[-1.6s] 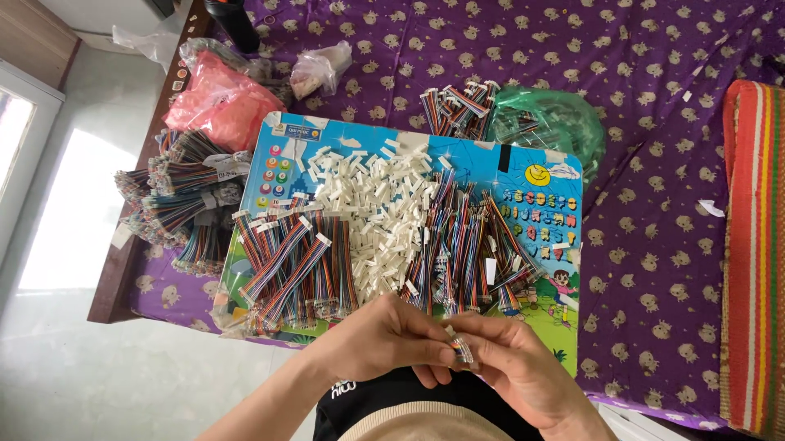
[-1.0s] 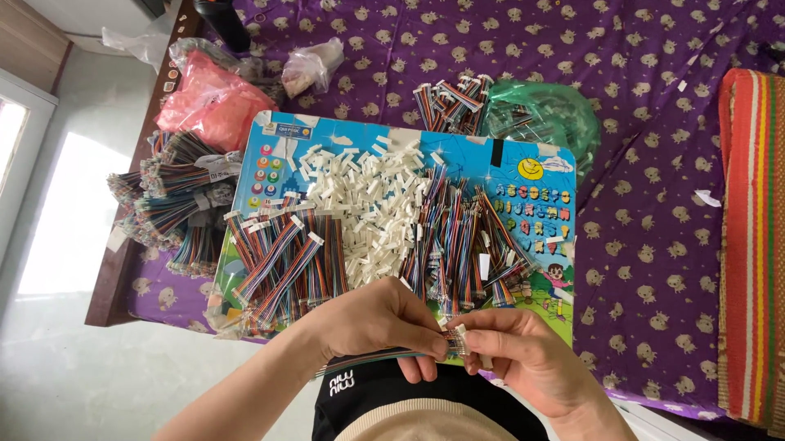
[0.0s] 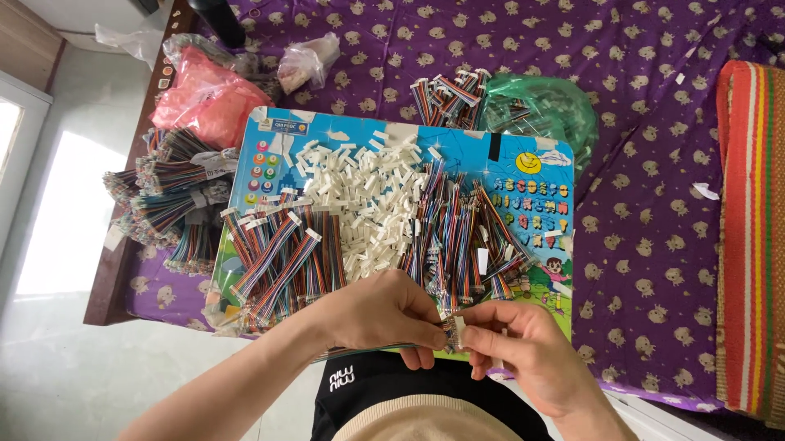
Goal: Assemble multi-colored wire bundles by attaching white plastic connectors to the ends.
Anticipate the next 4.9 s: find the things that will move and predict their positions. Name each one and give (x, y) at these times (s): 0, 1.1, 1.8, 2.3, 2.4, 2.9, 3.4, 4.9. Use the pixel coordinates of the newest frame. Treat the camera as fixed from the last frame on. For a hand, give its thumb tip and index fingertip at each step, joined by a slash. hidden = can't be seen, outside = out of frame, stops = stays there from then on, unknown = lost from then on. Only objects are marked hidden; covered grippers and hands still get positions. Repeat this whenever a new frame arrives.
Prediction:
multi-colored wire bundle: (385, 349) (434, 318) (296, 262) stops
multi-colored wire bundle: hidden hidden (458, 291) (474, 263) (480, 272) (466, 263) (457, 287) (443, 344)
white plastic connector: (459, 333) (459, 314) (332, 221) stops
left hand: (447, 343)/(433, 355) (436, 316)/(422, 331) (394, 274)/(399, 259) (467, 298)/(474, 310) (484, 299)/(474, 310) (487, 293)/(480, 314) (449, 232)/(467, 241) (488, 310)/(492, 318)
right hand: (461, 337)/(451, 328) (454, 319)/(450, 310) (435, 311)/(470, 331) (481, 322)/(468, 340) (494, 307)/(482, 343) (479, 330)/(480, 362) (476, 351)/(511, 386) (497, 278)/(476, 291)

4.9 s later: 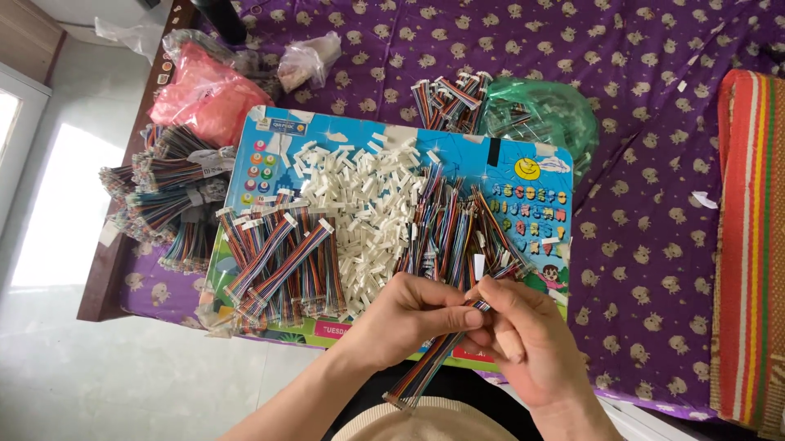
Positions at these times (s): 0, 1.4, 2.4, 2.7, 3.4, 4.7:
multi-colored wire bundle: (435, 353) (410, 365) (389, 348) (389, 347) (392, 345) (444, 334)
left hand: (481, 320)/(486, 328) (454, 353)/(453, 368) (448, 347)/(448, 360) (452, 347)/(451, 357) (452, 345)/(449, 356) (445, 335)/(429, 358)
right hand: (492, 286)/(470, 299) (464, 329)/(457, 311) (479, 335)/(458, 317) (479, 336)/(459, 318) (473, 335)/(459, 320) (454, 340)/(451, 340)

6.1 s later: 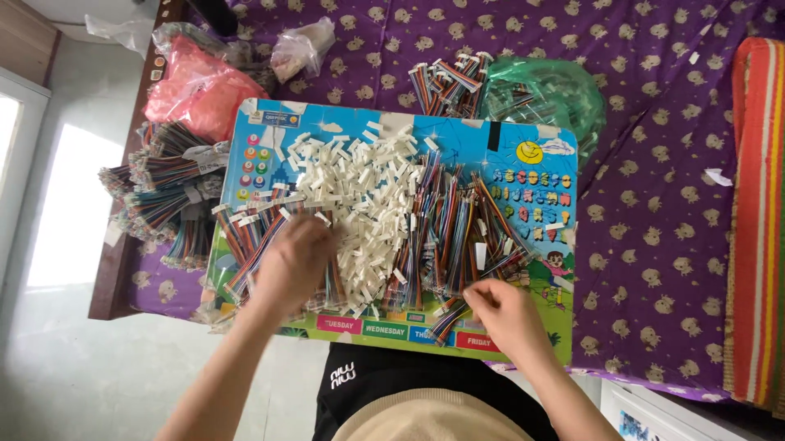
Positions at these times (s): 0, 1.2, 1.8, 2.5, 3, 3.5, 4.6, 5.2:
multi-colored wire bundle: (461, 251) (452, 246) (426, 290) (419, 339) (420, 349) (419, 352) (393, 333) (391, 361)
white plastic connector: hidden hidden hidden hidden hidden hidden (481, 301) (462, 342)
left hand: (339, 232)/(328, 248) (477, 312)/(498, 314) (404, 224)/(422, 226) (461, 309)/(450, 330) (462, 319)/(462, 332) (456, 318)/(458, 328) (440, 292)/(452, 304) (445, 352)/(453, 362)
right hand: (468, 298)/(464, 300) (467, 318)/(454, 340) (446, 357)/(466, 407) (472, 274)/(472, 315) (475, 279)/(454, 287) (484, 277)/(495, 351) (488, 306)/(476, 246) (458, 355)/(431, 312)

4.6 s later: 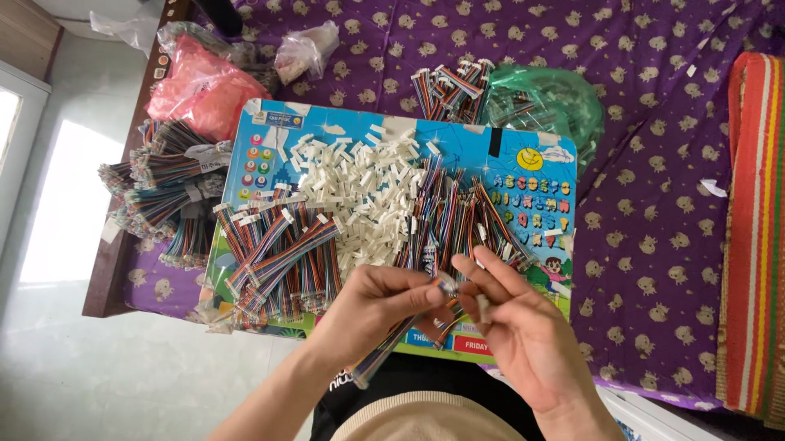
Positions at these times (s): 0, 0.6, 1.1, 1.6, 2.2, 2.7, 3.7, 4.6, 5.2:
multi-colored wire bundle: (395, 336) (387, 366) (386, 363) (380, 350) (379, 347) (384, 344) (394, 339) (428, 309) (347, 284)
white plastic connector: (482, 306) (456, 349) (451, 349) (459, 336) (459, 333) (465, 329) (456, 322) (446, 307) (356, 231)
left hand: (442, 296)/(454, 308) (446, 355)/(453, 366) (443, 355)/(444, 362) (439, 345)/(435, 358) (442, 343)/(438, 357) (448, 345)/(437, 358) (451, 331)/(445, 353) (436, 315)/(420, 330) (317, 252)/(312, 235)
right hand: (489, 311)/(477, 251) (458, 359)/(432, 316) (450, 344)/(431, 332) (467, 337)/(444, 320) (464, 338)/(447, 333) (463, 340)/(452, 334) (459, 331)/(460, 343) (454, 320)/(447, 309) (446, 182)/(445, 164)

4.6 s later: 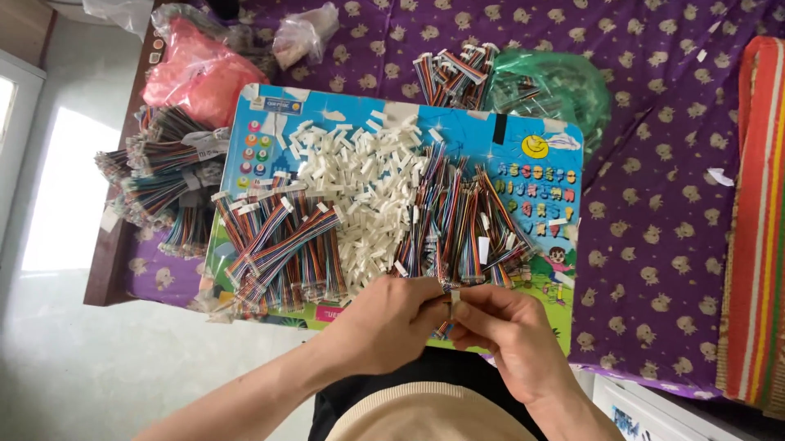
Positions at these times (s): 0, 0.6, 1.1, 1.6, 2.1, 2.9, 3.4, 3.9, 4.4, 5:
multi-colored wire bundle: (435, 300) (351, 273) (297, 308) stops
multi-colored wire bundle: hidden hidden hidden hidden hidden (418, 270) (444, 277) (462, 261) (453, 284) (445, 362)
white plastic connector: (455, 298) (343, 222) (285, 212) stops
handful of white connectors: hidden (448, 170) (426, 192) (436, 207) (466, 275) (478, 324) (487, 359) hidden hidden hidden
left hand: (439, 305)/(423, 320) (318, 241)/(313, 224) (354, 263)/(350, 238) (363, 267)/(365, 247) (453, 284)/(452, 267) (415, 319)/(404, 321) (454, 299)/(453, 315) (487, 326)/(499, 316) (453, 255)/(472, 276) (501, 332)/(502, 337)
right hand: (457, 309)/(450, 299) (449, 170)/(449, 152) (410, 190)/(417, 193) (434, 186)/(426, 208) (427, 283)/(432, 261) (430, 312)/(425, 306) (462, 326)/(466, 339) (479, 330)/(484, 354) (478, 349)/(483, 377) (495, 288)/(479, 296)

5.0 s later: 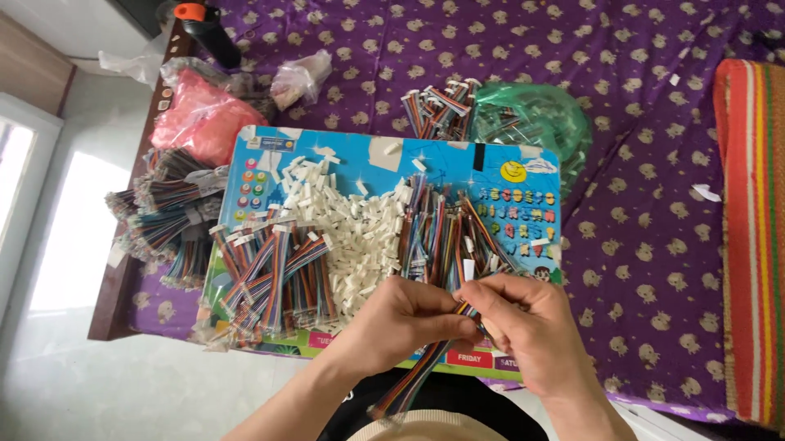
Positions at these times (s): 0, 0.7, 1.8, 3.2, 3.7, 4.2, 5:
multi-colored wire bundle: (426, 360) (418, 363) (413, 362) (390, 359) (369, 360) stops
left hand: (474, 328)/(477, 334) (459, 329)/(459, 337) (454, 321)/(470, 330) (434, 352)/(434, 366) (426, 355)/(426, 368) (427, 354)/(421, 371) (427, 361)/(417, 376)
right hand: (471, 290)/(458, 299) (482, 292)/(447, 306) (458, 297)/(446, 306) (450, 338)/(441, 329) (452, 343)/(443, 335) (453, 342)/(447, 334) (452, 352)/(446, 341)

